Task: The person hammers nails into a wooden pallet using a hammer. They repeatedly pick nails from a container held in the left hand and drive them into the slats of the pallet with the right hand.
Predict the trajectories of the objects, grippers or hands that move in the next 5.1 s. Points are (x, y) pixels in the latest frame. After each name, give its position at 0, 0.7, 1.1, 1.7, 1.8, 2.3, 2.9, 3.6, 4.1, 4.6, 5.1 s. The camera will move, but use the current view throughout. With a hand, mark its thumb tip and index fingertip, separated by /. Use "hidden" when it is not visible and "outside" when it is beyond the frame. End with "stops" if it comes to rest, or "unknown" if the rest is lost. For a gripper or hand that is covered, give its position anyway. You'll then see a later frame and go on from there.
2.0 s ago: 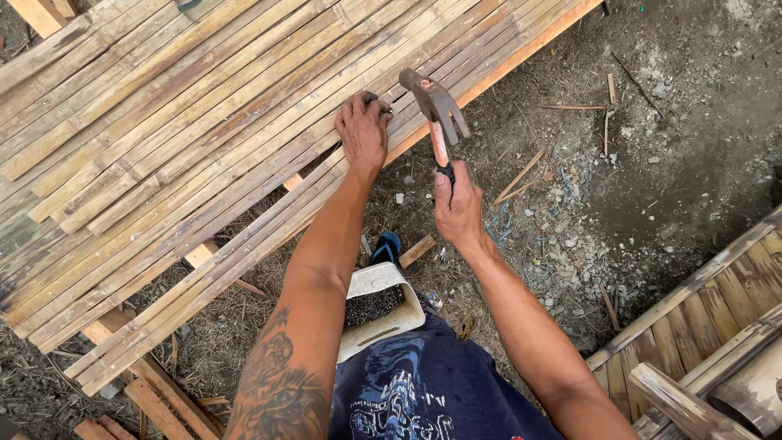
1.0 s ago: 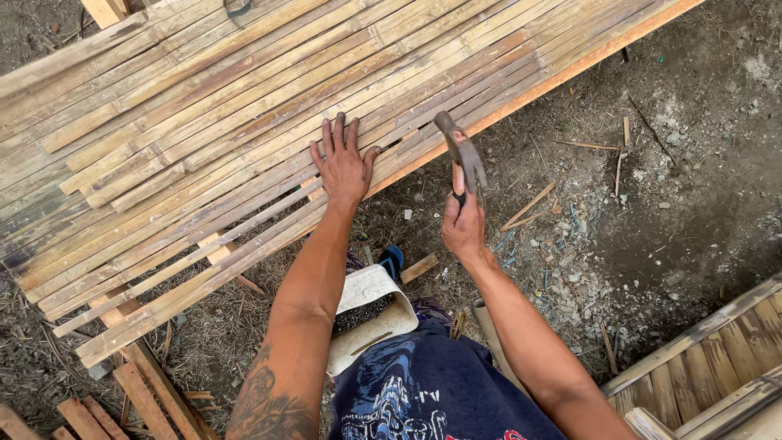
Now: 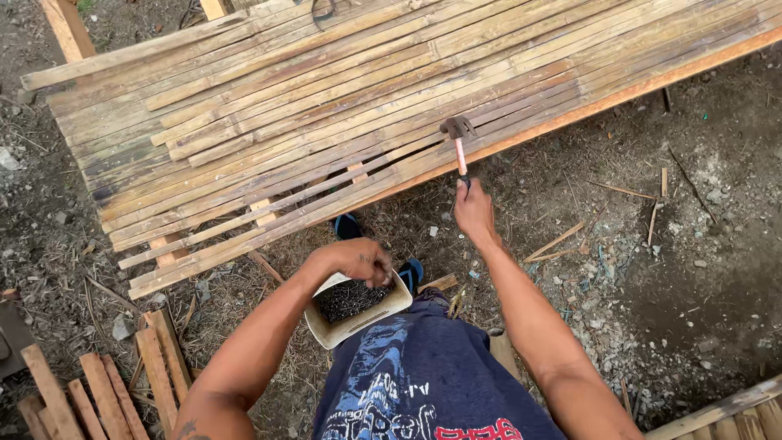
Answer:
claw hammer: (459, 149) (401, 191) (402, 195) (403, 196) (403, 196) (419, 181) (404, 171) (423, 161) (402, 186) (391, 180) (353, 197)
bamboo slat: (356, 172) (356, 172) (356, 172) (356, 172) (356, 172) (371, 166) (370, 166) (364, 164) (364, 166) (372, 170) (372, 170)
left hand: (378, 284)/(383, 283) (379, 294)/(379, 290) (379, 295)/(378, 284) (393, 302)/(390, 294) (407, 295)/(405, 285) (368, 163)/(366, 156) (365, 175)/(355, 147) (356, 176)/(345, 152) (358, 174)/(346, 151) (384, 301)/(389, 304) (364, 300)/(365, 289)
right hand: (459, 181)/(464, 188) (417, 215)/(428, 218) (418, 221)/(428, 225) (419, 223)/(428, 227) (419, 224)/(428, 227) (430, 212)/(436, 217) (417, 200)/(425, 206) (422, 200)/(423, 200) (414, 206)/(422, 199) (403, 206)/(416, 208) (373, 222)/(380, 216)

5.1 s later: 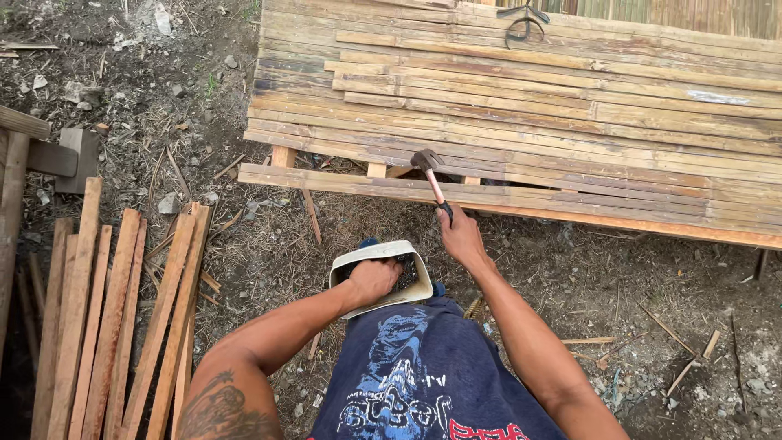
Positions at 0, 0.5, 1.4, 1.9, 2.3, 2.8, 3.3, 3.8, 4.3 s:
claw hammer: (434, 182) (406, 175) (406, 169) (395, 155) (397, 157) (388, 168) (355, 170) (337, 168) (308, 158)
left hand: (389, 276)/(394, 268) (358, 152)/(363, 144) (359, 162)/(357, 148) (354, 161)/(357, 157) (351, 159)/(355, 153) (348, 264)/(352, 265) (343, 269)/(344, 259) (281, 152)/(280, 143) (297, 155)/(291, 149)
right hand: (440, 211)/(446, 210) (410, 203)/(419, 210) (408, 195)/(418, 205) (401, 189)/(409, 197) (401, 189)/(411, 197) (395, 192)/(407, 200) (368, 196)/(380, 197) (346, 191)/(362, 198) (322, 181)/(334, 181)

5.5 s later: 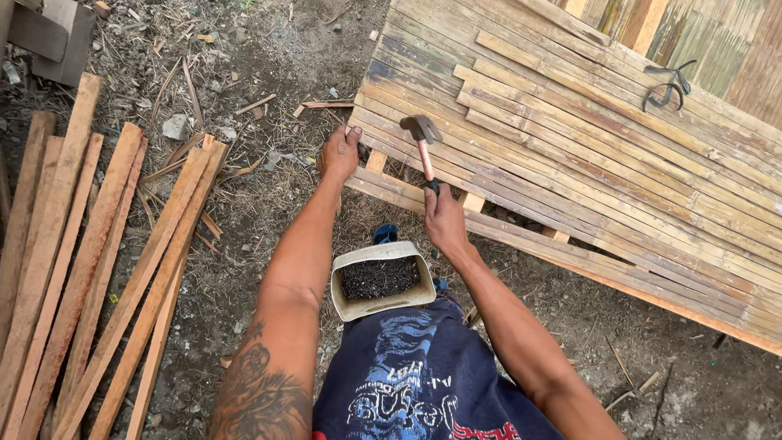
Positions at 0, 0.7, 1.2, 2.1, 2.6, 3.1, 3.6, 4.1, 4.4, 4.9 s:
claw hammer: (424, 152) (466, 188) (542, 236) (603, 299) (654, 309) (622, 292) (648, 298) (684, 321) (689, 271) (612, 280)
bamboo slat: (560, 226) (595, 233) stops
bamboo slat: (552, 243) (552, 243) (552, 243) (552, 243) (551, 229) (567, 237) (586, 238) (623, 246) (647, 256) (724, 326)
left hand: (358, 133)/(348, 134) (414, 201)/(414, 197) (410, 290)/(401, 289) (588, 288)/(597, 280) (604, 248)/(606, 241) (566, 243)/(565, 225) (560, 237)/(560, 220) (561, 234)/(562, 218) (560, 234)/(559, 216) (553, 250)/(558, 245)
right hand: (429, 189)/(434, 197) (471, 221)/(478, 227) (534, 270)/(531, 274) (585, 325)/(578, 333) (636, 321)/(632, 325) (601, 316)/(595, 322) (625, 327)/(616, 332) (648, 328)/(639, 322) (661, 305)/(649, 302) (599, 304)/(593, 309)

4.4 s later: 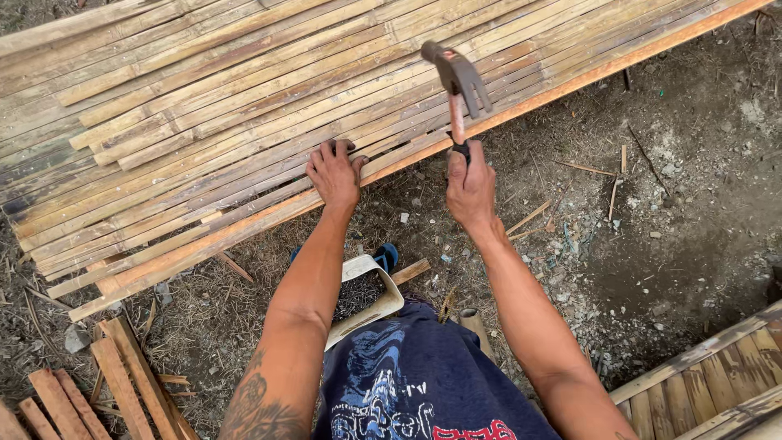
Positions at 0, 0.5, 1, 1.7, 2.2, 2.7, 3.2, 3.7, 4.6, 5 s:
claw hammer: (457, 106) (441, 156) (417, 169) (392, 173) (380, 172) (368, 177) (366, 151) (365, 176) (319, 206) (304, 210)
bamboo slat: (303, 185) (337, 224) (337, 224) (336, 177) (332, 173) (321, 174) (332, 176) (330, 184) stops
left hand: (367, 161)/(352, 148) (367, 182)/(370, 173) (366, 297)/(369, 287) (344, 165)/(339, 159) (339, 176)/(324, 149) (331, 178)/(315, 152) (332, 180)/(315, 155) (341, 205)/(335, 195) (302, 317)/(311, 305) (255, 203)/(250, 196)
right hand: (458, 158)/(460, 159) (448, 187)/(454, 191) (429, 200)/(437, 203) (411, 208)/(418, 209) (397, 201)/(407, 203) (393, 202)/(399, 198) (386, 190)/(393, 185) (388, 204)/(399, 206) (336, 233)/(351, 234) (320, 244)/(336, 244)

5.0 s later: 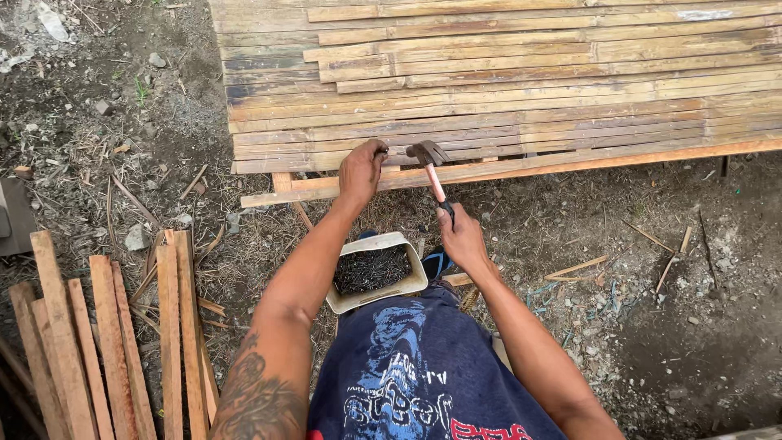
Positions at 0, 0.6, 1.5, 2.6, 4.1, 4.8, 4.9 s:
claw hammer: (433, 175) (424, 153) (430, 164) (383, 175) (338, 174) (329, 146) (353, 130)
bamboo slat: (490, 152) (488, 142) (486, 149) (505, 164) (515, 161) (517, 156) (512, 153)
left hand: (386, 155)/(383, 147) (380, 164)/(371, 148) (370, 164)/(368, 157) (369, 277)/(366, 278) (315, 176)/(308, 168) (288, 160)/(287, 163) (285, 159)/(283, 161)
right hand: (438, 209)/(446, 215) (437, 196)/(444, 197) (427, 193)/(430, 182) (398, 203)/(411, 204) (359, 204)/(373, 206) (353, 183)/(365, 187) (367, 189)/(369, 185)

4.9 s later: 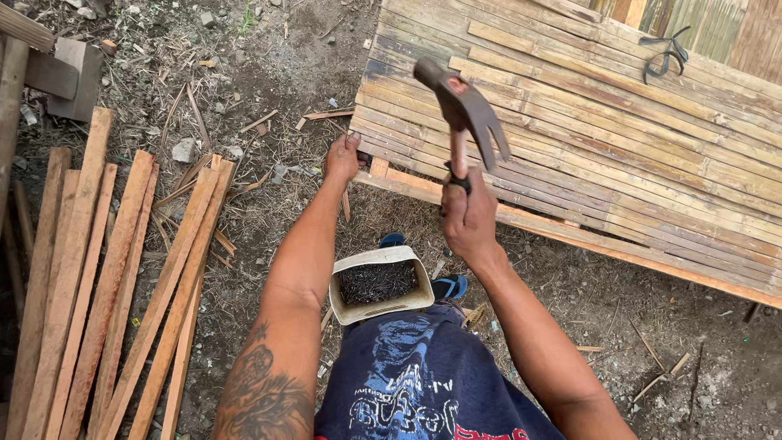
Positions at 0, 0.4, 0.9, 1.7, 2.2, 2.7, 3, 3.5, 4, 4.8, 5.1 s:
claw hammer: (459, 137) (464, 147) (456, 179) (573, 268) (608, 292) (620, 291) (623, 284) (614, 284) (657, 290) (658, 292) (674, 295)
bamboo slat: (567, 230) (567, 230) (567, 230) (567, 230) (567, 230) (567, 230) (567, 230) (567, 230) (543, 218) (532, 213) (533, 212)
left hand: (358, 135)/(352, 136) (355, 135)/(345, 136) (406, 158)/(405, 156) (437, 285)/(429, 280) (497, 307)/(496, 298) (499, 294)/(505, 287) (505, 290)/(509, 287) (575, 312)/(587, 311) (617, 237)/(622, 233) (594, 237)/(607, 212) (593, 237)/(607, 213)
right hand: (450, 196)/(448, 193) (445, 200)/(445, 191) (457, 222)/(461, 224) (559, 294)/(554, 300) (598, 319)/(591, 325) (609, 316)/(601, 324) (607, 314)/(598, 323) (602, 310)/(594, 319) (644, 318)/(638, 321) (642, 302)/(633, 306) (653, 315)/(651, 305)

